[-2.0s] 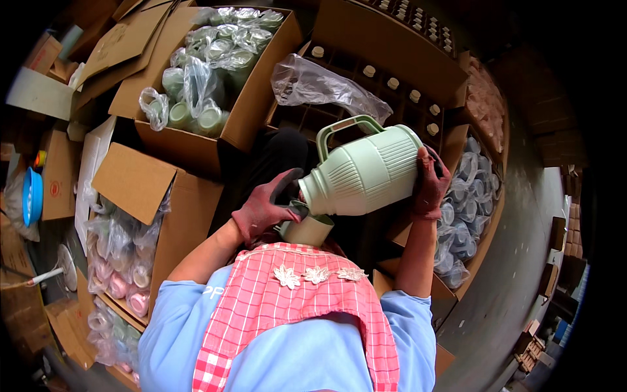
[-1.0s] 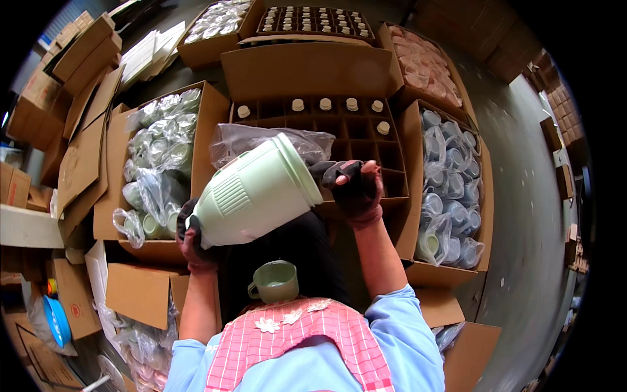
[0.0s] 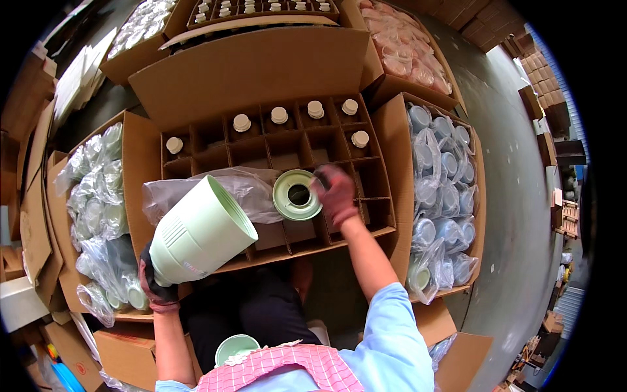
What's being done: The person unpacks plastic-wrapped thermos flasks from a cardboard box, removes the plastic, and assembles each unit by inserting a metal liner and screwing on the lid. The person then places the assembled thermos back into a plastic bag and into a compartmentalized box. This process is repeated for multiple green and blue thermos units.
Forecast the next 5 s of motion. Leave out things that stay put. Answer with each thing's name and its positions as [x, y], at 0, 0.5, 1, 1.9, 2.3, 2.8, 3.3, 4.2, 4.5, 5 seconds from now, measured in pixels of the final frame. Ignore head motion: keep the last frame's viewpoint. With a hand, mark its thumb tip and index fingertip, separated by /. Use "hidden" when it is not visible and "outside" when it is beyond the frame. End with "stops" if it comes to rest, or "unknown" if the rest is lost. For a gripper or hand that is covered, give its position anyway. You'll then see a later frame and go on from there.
green thermos shell: [199, 235] [203, 233] [210, 223] [202, 254] [204, 346] [216, 377] [225, 385] [274, 387] [260, 363] [212, 339]
shiny silver thermos liner with white cap: [360, 142] [360, 140] [358, 141] [361, 233] outside [253, 386] [248, 390] outside [208, 373] [213, 344]
left hand: [151, 260]/[151, 246] [147, 261]/[156, 243] [149, 246]/[163, 230] [148, 275]/[156, 254] [120, 344]/[145, 305] [149, 374]/[164, 346] outside/[155, 369] outside outside [161, 364]/[163, 334]
right hand: [311, 186]/[317, 174] [348, 146]/[369, 132] [351, 148]/[367, 134] [408, 225]/[402, 127] outside/[238, 336] [283, 388]/[274, 373] [292, 371]/[281, 343] [318, 342]/[291, 312] [323, 321]/[300, 301] [289, 256]/[291, 248]

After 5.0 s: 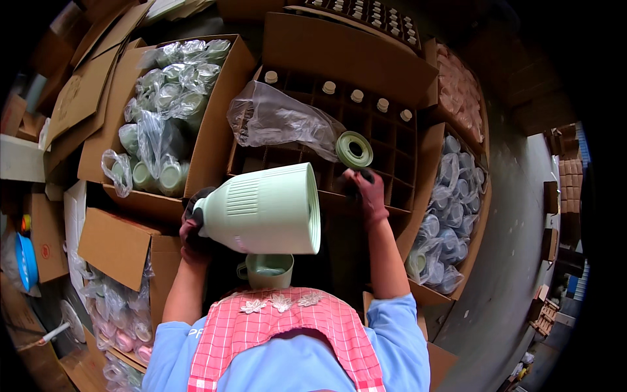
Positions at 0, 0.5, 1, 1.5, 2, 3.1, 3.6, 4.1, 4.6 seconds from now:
green thermos shell: [261, 210] [248, 197] [249, 201] [254, 226] [264, 222] [274, 225] [260, 258] [262, 236] [266, 240]
green screw-on thermos base: [355, 150] [352, 150] [327, 199] [319, 229] [329, 222] [349, 218] [310, 289] [337, 253] [344, 257]
shiny silver thermos liner with white cap: [267, 208] [275, 195] hidden hidden hidden hidden hidden hidden hidden
left hand: [191, 219]/[211, 192] [180, 201]/[200, 192] [180, 210]/[201, 199] [180, 224]/[199, 223] [197, 206]/[206, 217] [194, 260]/[197, 205] [201, 211]/[216, 213] [176, 228]/[195, 200] [188, 241]/[193, 206]
right hand: [344, 175]/[343, 175] [343, 163]/[355, 151] [332, 261]/[331, 201] [316, 286]/[324, 232] [319, 280]/[331, 223] [361, 200]/[336, 175] [325, 316]/[319, 240] [354, 283]/[352, 194] [352, 286]/[350, 186]

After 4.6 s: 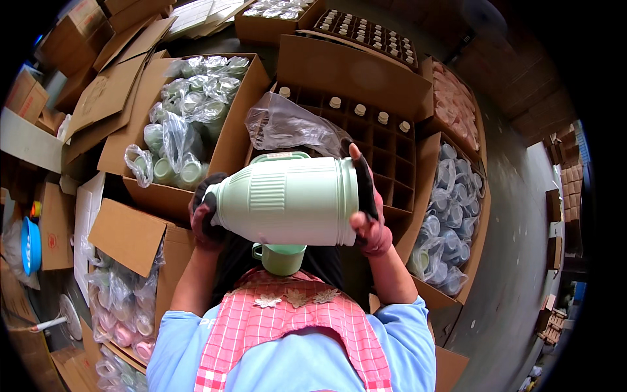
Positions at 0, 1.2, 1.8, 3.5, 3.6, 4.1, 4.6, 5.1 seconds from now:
green thermos shell: [282, 201] [295, 195] [284, 178] [294, 188] [297, 192] [277, 197] [302, 200] [303, 197]
green screw-on thermos base: [349, 201] [357, 187] [352, 173] hidden hidden [331, 200] [370, 202] [375, 202]
left hand: [210, 208]/[217, 183] [241, 227]/[225, 176] [218, 194]/[217, 161] [250, 208]/[245, 169] [265, 224]/[253, 176] [218, 172]/[227, 172] [252, 209]/[241, 170] [231, 195]/[234, 166]
right hand: [357, 223]/[350, 154] [376, 164]/[337, 165] [368, 183]/[346, 163] [355, 177]/[340, 174] [359, 172]/[337, 175] [341, 217]/[341, 206] [353, 189]/[346, 187] [354, 200]/[348, 195]

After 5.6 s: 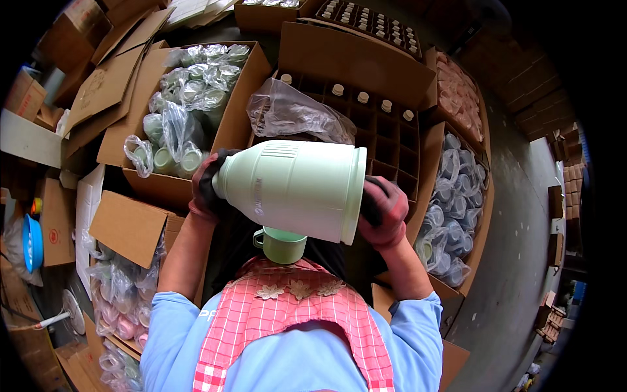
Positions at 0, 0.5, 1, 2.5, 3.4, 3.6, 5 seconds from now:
green thermos shell: [290, 188] [328, 182] [297, 210] [303, 207] [303, 207] [294, 197] [363, 153]
green screw-on thermos base: [356, 195] [328, 184] [303, 175] [311, 169] [311, 169] [281, 152] hidden
green cup lid with handle: [283, 246] [283, 246] [283, 246] hidden hidden [314, 263] [416, 238]
clear plastic bag: [296, 115] [296, 115] [296, 115] [284, 124] [336, 177] [299, 187] [367, 150]
left hand: [219, 175]/[232, 157] [277, 215]/[261, 169] [262, 196]/[263, 174] [244, 178]/[241, 163] [261, 194]/[272, 177] [260, 202]/[266, 200] [358, 166]/[375, 172]
right hand: [353, 203]/[356, 178] [380, 163]/[366, 160] [306, 173]/[301, 164] [375, 157]/[364, 146] [345, 261]/[341, 248] [360, 277]/[376, 261] [384, 248]/[367, 240]

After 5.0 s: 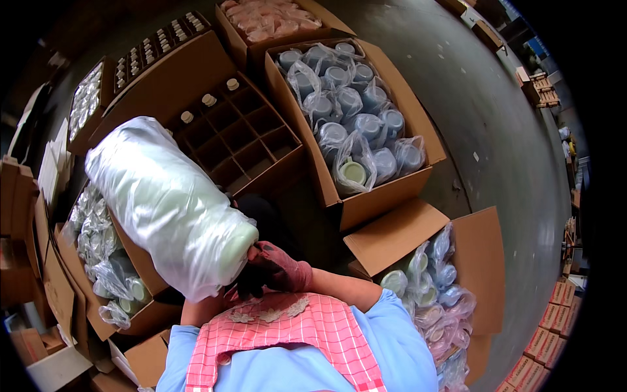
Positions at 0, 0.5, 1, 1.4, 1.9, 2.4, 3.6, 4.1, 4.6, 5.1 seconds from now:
green thermos shell: [167, 208] [211, 164] [232, 136] [248, 131] [254, 128] [319, 115] [333, 113] [323, 137] [342, 155] hidden
green cup lid with handle: [235, 250] [248, 195] [255, 186] [257, 200] [244, 176] [285, 134] [326, 96] [313, 114] [339, 136] hidden
clear plastic bag: [165, 204] [209, 161] [232, 135] [248, 126] [254, 128] [317, 119] [332, 114] [324, 139] [343, 154] hidden
blue thermos shell: [332, 144] [332, 144] [332, 144] [332, 144] [332, 141] [420, 106] [205, 177] hidden hidden hidden
clear plastic bag: [332, 142] [332, 142] [332, 142] [332, 142] [332, 140] [426, 108] [202, 193] [198, 211] [195, 227] [192, 243]
left hand: [193, 203]/[212, 188] [231, 176]/[249, 169] [231, 166]/[250, 159] [240, 154]/[257, 151] [234, 150]/[249, 147] [302, 117]/[316, 119] unknown
right hand: [249, 262]/[232, 266] [256, 216]/[276, 170] [279, 196]/[290, 159] [275, 203]/[284, 170] [336, 142]/[339, 133] [471, 117]/[479, 113] [295, 299]/[268, 286] [346, 121]/[340, 125] [363, 135]/[364, 132] [178, 239]/[167, 221]

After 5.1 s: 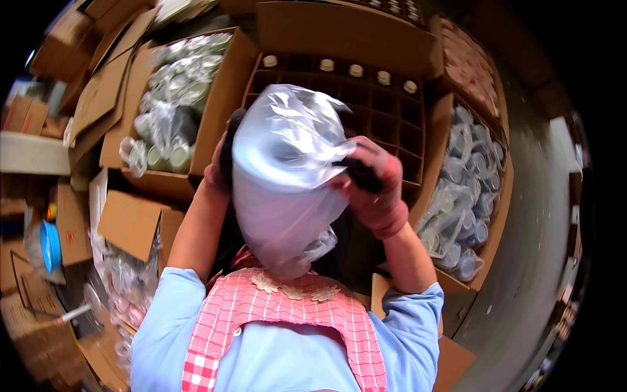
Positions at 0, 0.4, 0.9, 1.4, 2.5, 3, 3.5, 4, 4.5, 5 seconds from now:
blue thermos shell: hidden [276, 191] [261, 212] [270, 198] [237, 107] [261, 98] [256, 109] [255, 99] [260, 93] [242, 108]
blue screw-on thermos base: hidden [310, 142] [306, 165] [357, 167] [290, 96] [306, 101] [291, 104] [280, 92] [292, 91] [326, 111]
blue cup lid: hidden [265, 241] [260, 252] hidden [257, 241] stops
clear plastic bag: [291, 176] [422, 80] [379, 165] stops
right hand: [331, 181]/[335, 155] [511, 131]/[509, 125] [303, 176]/[316, 149] [363, 151]/[361, 147] [336, 89]/[316, 91] [309, 87]/[306, 92] [312, 106]/[313, 95] [295, 116]/[301, 104] [292, 98]/[300, 96] [325, 118]/[328, 112]

